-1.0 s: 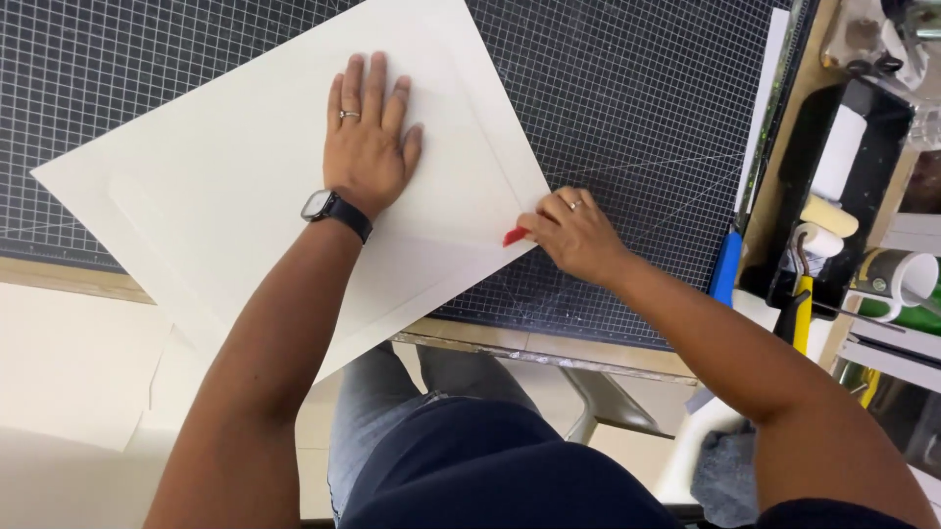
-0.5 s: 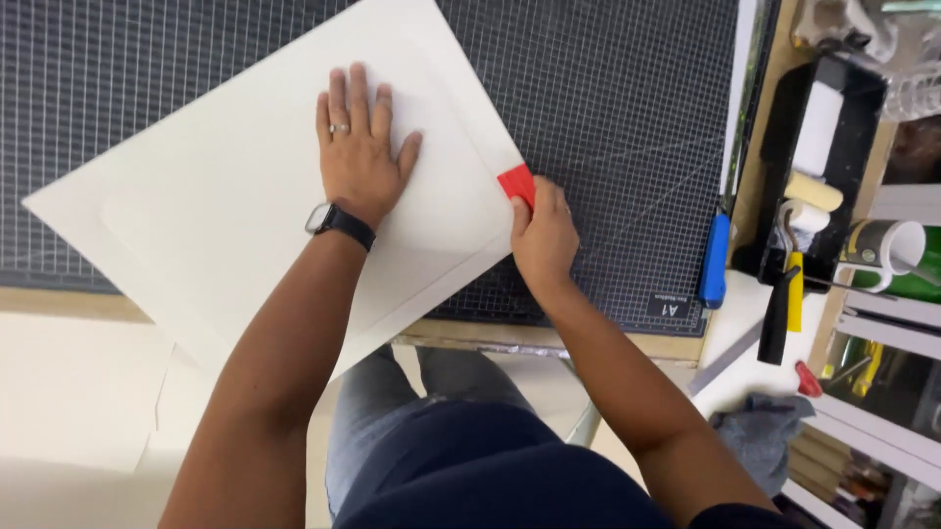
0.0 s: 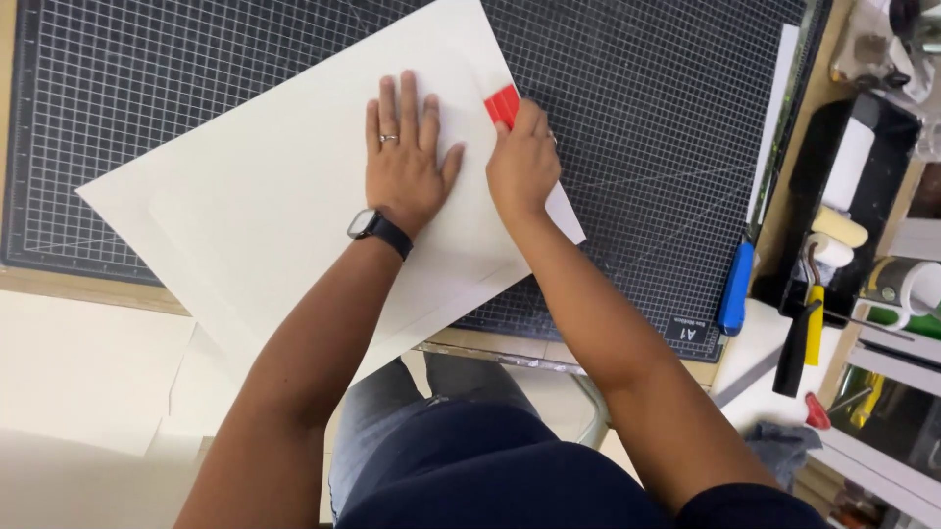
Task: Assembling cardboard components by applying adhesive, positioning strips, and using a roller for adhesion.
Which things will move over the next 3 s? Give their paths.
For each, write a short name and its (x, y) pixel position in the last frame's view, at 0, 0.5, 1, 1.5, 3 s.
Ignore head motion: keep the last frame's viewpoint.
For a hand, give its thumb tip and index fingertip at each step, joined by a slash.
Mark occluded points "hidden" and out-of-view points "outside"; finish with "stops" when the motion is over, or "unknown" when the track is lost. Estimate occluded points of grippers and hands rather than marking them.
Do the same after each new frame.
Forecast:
red plastic squeegee: (503, 107) (484, 23) (428, 50) (419, 33) (508, 180)
left hand: (463, 145)/(433, 93) (460, 144)/(431, 94) (454, 145)/(424, 102) (458, 144)/(425, 99) (448, 121)/(432, 91)
right hand: (501, 126)/(522, 108) (492, 48)/(495, 11) (455, 33)/(435, 35) (439, 33)/(418, 11) (525, 177)/(515, 167)

